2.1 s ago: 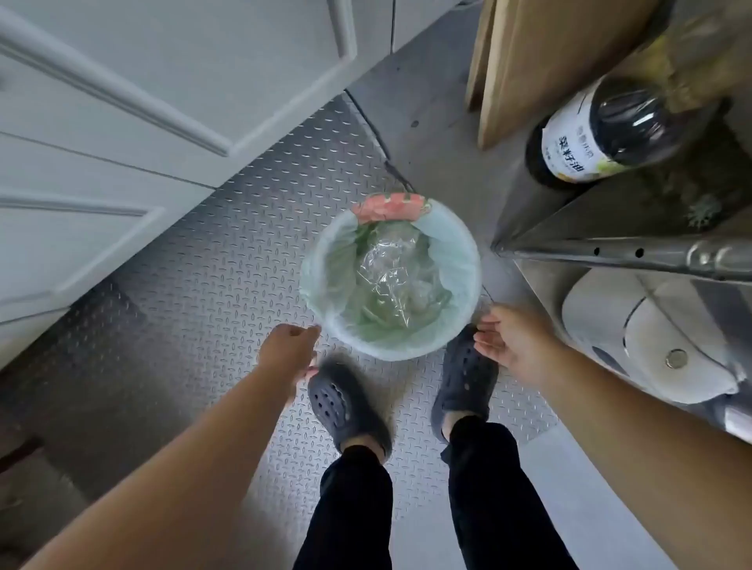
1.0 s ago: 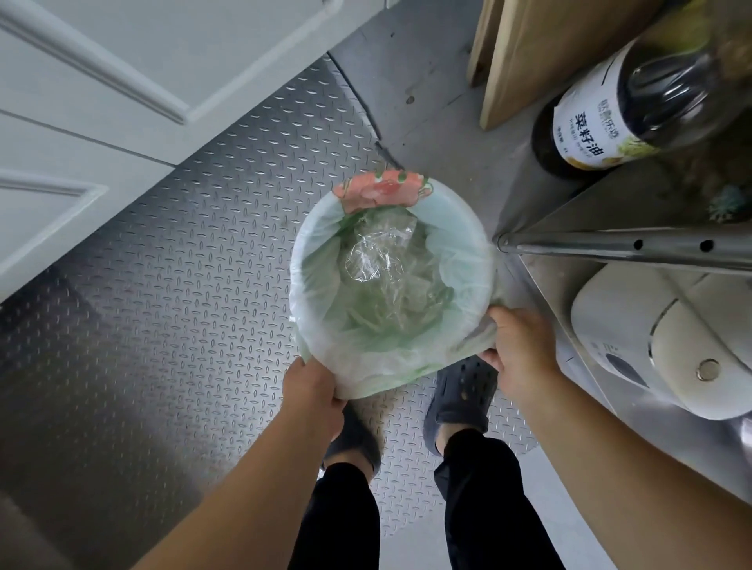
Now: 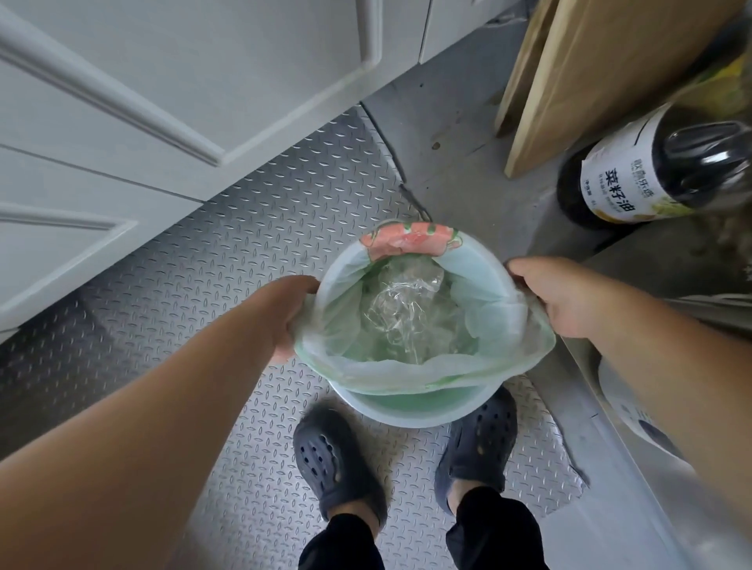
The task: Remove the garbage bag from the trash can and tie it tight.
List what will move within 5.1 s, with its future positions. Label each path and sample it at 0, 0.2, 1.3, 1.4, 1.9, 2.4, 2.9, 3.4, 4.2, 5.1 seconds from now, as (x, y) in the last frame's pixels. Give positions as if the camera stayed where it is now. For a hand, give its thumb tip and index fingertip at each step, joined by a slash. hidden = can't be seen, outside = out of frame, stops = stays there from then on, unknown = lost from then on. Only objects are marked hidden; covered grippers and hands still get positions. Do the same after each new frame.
white and green plastic garbage bag: (417, 311) (419, 308) (416, 315) (416, 315) (413, 310) (387, 310) (406, 323) (411, 333) (413, 336) (421, 351)
left hand: (329, 300)/(338, 311) (310, 263)/(305, 262) (325, 388)/(317, 345) (336, 383)/(337, 331) (351, 288)/(349, 279) (331, 238)/(340, 238) (307, 234)/(320, 256) (369, 226)/(384, 255) (379, 232)/(403, 258) (482, 206)/(464, 237)
right hand: (498, 279)/(497, 292) (496, 267)/(500, 274) (517, 418)/(522, 396) (511, 400)/(517, 345) (467, 325)/(505, 225) (419, 294)/(417, 292) (510, 247)/(495, 289) (435, 256)/(437, 267) (393, 248)/(393, 276) (367, 303)/(370, 289)

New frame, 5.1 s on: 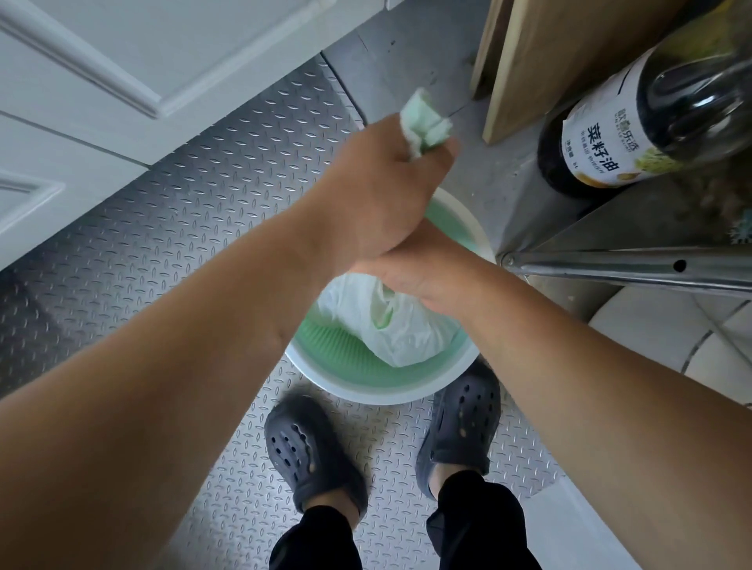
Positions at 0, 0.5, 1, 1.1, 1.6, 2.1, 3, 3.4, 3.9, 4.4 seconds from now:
white and green plastic garbage bag: (388, 315) (398, 299) (408, 305) (408, 304) (404, 295) (397, 300) (372, 295) (372, 295) (386, 285) (384, 289)
left hand: (449, 137)/(430, 173) (384, 231)/(350, 181) (403, 245)/(385, 241) (400, 246)/(387, 239) (386, 252)/(397, 244) (393, 238)/(403, 227) (392, 214)/(393, 251) (389, 201)/(384, 252) (366, 220)/(371, 235) (298, 221)/(302, 250)
right hand: (324, 261)/(328, 246) (397, 177)/(374, 207) (392, 179)/(377, 212) (392, 181)/(378, 213) (404, 187)/(400, 204) (406, 194)/(388, 201) (407, 253)/(422, 248) (418, 264)/(421, 254) (431, 227)/(438, 231) (456, 259)/(483, 282)

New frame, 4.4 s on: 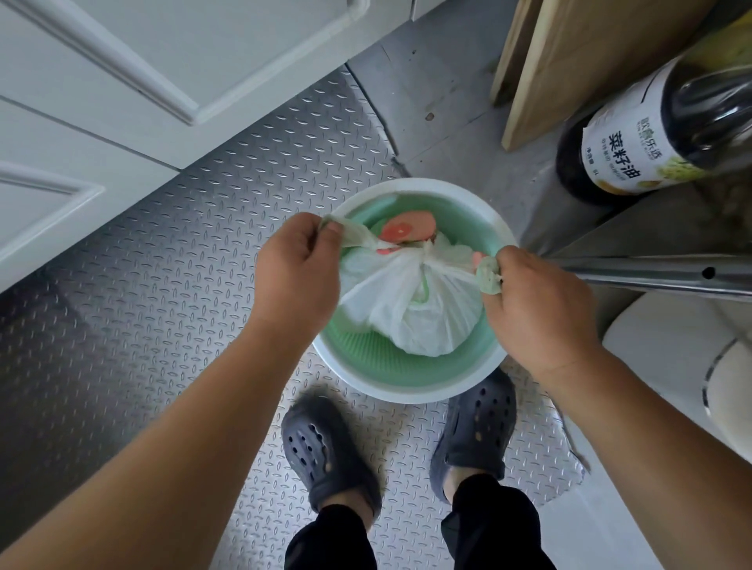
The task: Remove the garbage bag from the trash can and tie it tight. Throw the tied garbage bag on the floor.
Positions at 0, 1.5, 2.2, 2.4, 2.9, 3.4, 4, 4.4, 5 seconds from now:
white and green plastic garbage bag: (409, 291) (380, 306) hidden hidden hidden hidden hidden hidden hidden
left hand: (329, 224)/(332, 253) (355, 375)/(355, 380) unknown
right hand: (481, 263)/(508, 286) (410, 265)/(415, 275) unknown

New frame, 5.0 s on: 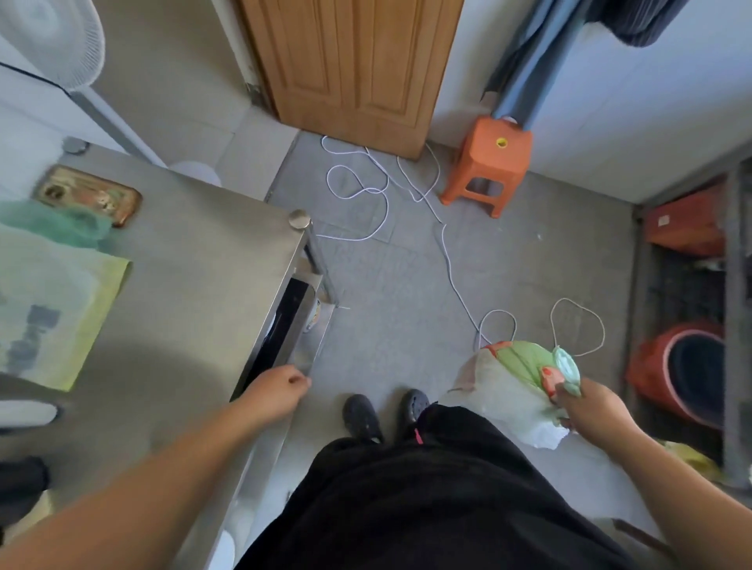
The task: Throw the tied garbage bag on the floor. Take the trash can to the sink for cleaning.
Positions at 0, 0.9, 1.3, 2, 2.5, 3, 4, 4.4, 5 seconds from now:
white and green plastic garbage bag: (512, 391) (504, 181) (415, 148) (323, 195) (283, 244) (279, 250) (282, 243) stops
left hand: (307, 381)/(300, 398) (376, 241)/(380, 255) (352, 239)/(355, 237) (353, 222)/(362, 226) (325, 225)/(330, 229) (320, 232)/(326, 236) (363, 182)/(372, 186) (399, 181)/(412, 183) (554, 303)/(562, 296)
right hand: (558, 400)/(561, 411) (513, 132)/(523, 142) (413, 103)/(422, 105) (311, 175)/(315, 174) (273, 228)/(276, 225) (276, 232)/(262, 233) (335, 122)/(339, 118) (342, 76)/(343, 67) (385, 209)/(387, 199)

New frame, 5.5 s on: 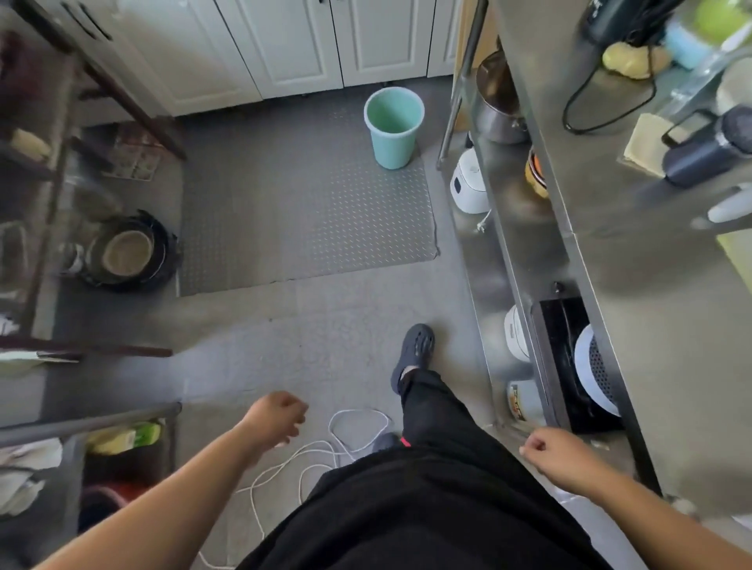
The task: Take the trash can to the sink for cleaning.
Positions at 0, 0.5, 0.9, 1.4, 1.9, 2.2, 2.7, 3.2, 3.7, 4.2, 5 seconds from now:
green trash can with white rim: (394, 126) (394, 126) (394, 126) (394, 126) (394, 126) (394, 126) (394, 126) (391, 126) (327, 83) (277, 67) (271, 205)
left hand: (300, 409)/(301, 419) (309, 273)/(313, 281) (288, 248)/(286, 252) (279, 74)/(281, 78) (341, 60)/(338, 61) (363, 59)/(363, 65) (374, 129)/(368, 141) (372, 131)/(371, 135) (305, 83)/(303, 90) (266, 75)/(262, 81) (292, 198)/(292, 207)
right hand: (524, 453)/(542, 469) (480, 251)/(496, 248) (444, 153)/(451, 165) (457, 129)/(460, 124) (438, 54)/(445, 46) (418, 81)/(421, 73) (397, 151)/(399, 151) (402, 148)/(402, 153) (385, 79)/(385, 86) (408, 23)/(415, 14) (242, 64)/(247, 53)

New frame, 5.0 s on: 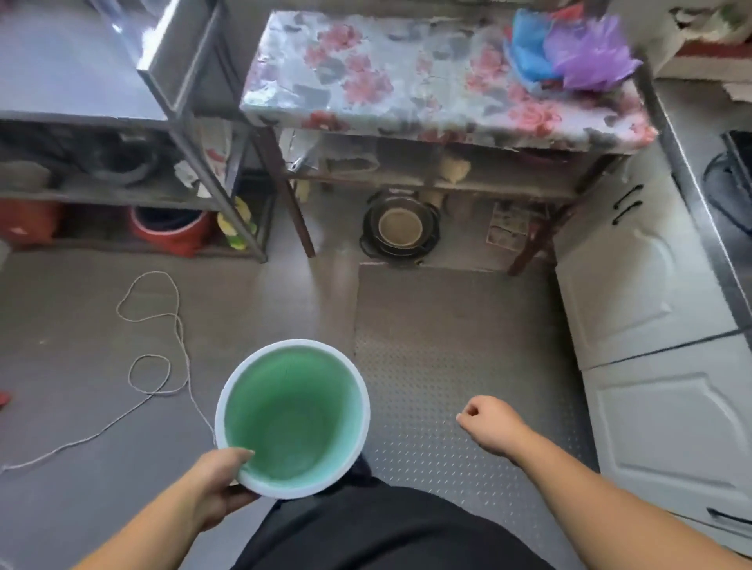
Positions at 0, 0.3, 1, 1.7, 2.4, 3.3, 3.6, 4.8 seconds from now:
green trash can with white rim: (293, 418) (202, 396) (127, 363) (19, 361) outside outside outside outside
left hand: (249, 464)/(252, 457) (164, 453)/(167, 445) (112, 393)/(113, 398) (0, 377)/(12, 387) outside outside outside outside
right hand: (462, 418)/(472, 430) (348, 365)/(360, 372) (298, 245)/(306, 243) (95, 207)/(109, 206) (39, 181)/(35, 171) outside outside outside

